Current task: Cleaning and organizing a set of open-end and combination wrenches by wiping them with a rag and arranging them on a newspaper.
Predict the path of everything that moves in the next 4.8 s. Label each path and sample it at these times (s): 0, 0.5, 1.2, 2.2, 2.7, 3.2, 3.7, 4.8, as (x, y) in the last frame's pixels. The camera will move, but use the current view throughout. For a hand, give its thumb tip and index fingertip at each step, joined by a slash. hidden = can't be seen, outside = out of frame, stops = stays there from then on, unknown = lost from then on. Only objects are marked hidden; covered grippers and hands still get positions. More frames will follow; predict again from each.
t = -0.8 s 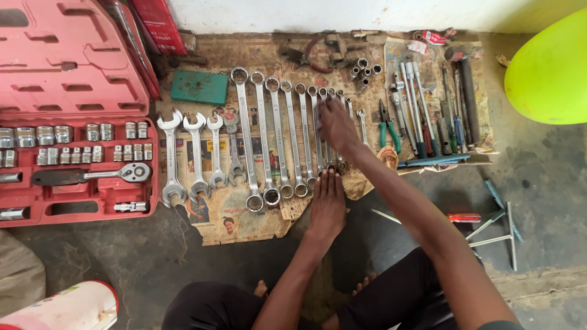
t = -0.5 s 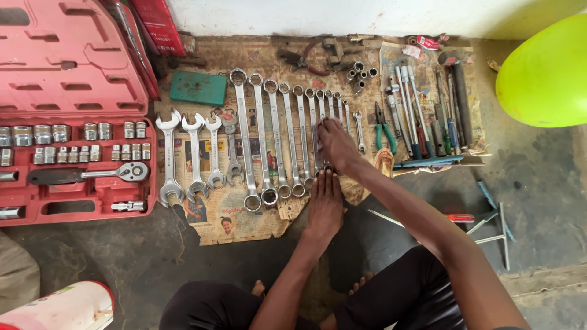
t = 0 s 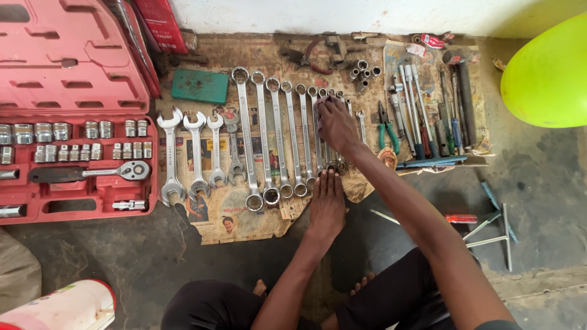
pink cloth rag: (321, 117) (319, 108) hidden (335, 110) (334, 151) (340, 107) (338, 125) (330, 111)
left hand: (345, 207)/(335, 174) (346, 208)/(335, 175) (344, 207)/(335, 175) (347, 204)/(345, 176) (345, 204)/(343, 175) (350, 203)/(344, 172) (348, 204)/(348, 175) (357, 211)/(354, 180)
right hand: (325, 119)/(320, 106) (326, 114)/(321, 92) (331, 119)/(319, 96) (340, 101)/(335, 103) (341, 159)/(333, 152) (345, 109)/(340, 104) (341, 125)/(336, 130) (334, 112)/(329, 100)

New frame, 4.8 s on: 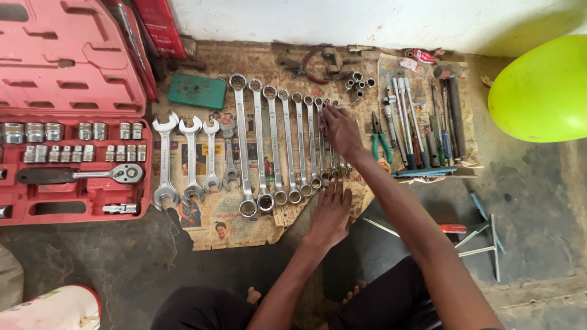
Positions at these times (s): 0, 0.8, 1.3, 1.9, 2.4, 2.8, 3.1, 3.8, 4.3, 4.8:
pink cloth rag: (324, 119) (368, 117) (358, 113) (390, 143) (421, 170) (399, 162) (387, 158) (365, 133) stops
left hand: (349, 219)/(347, 188) (354, 230)/(361, 202) (354, 230)/(360, 202) (349, 231)/(360, 212) (351, 237)/(360, 215) (350, 237)/(358, 214) (357, 237)/(363, 213) stops
right hand: (328, 120)/(323, 108) (386, 109)/(382, 105) (359, 116)/(359, 111) unknown

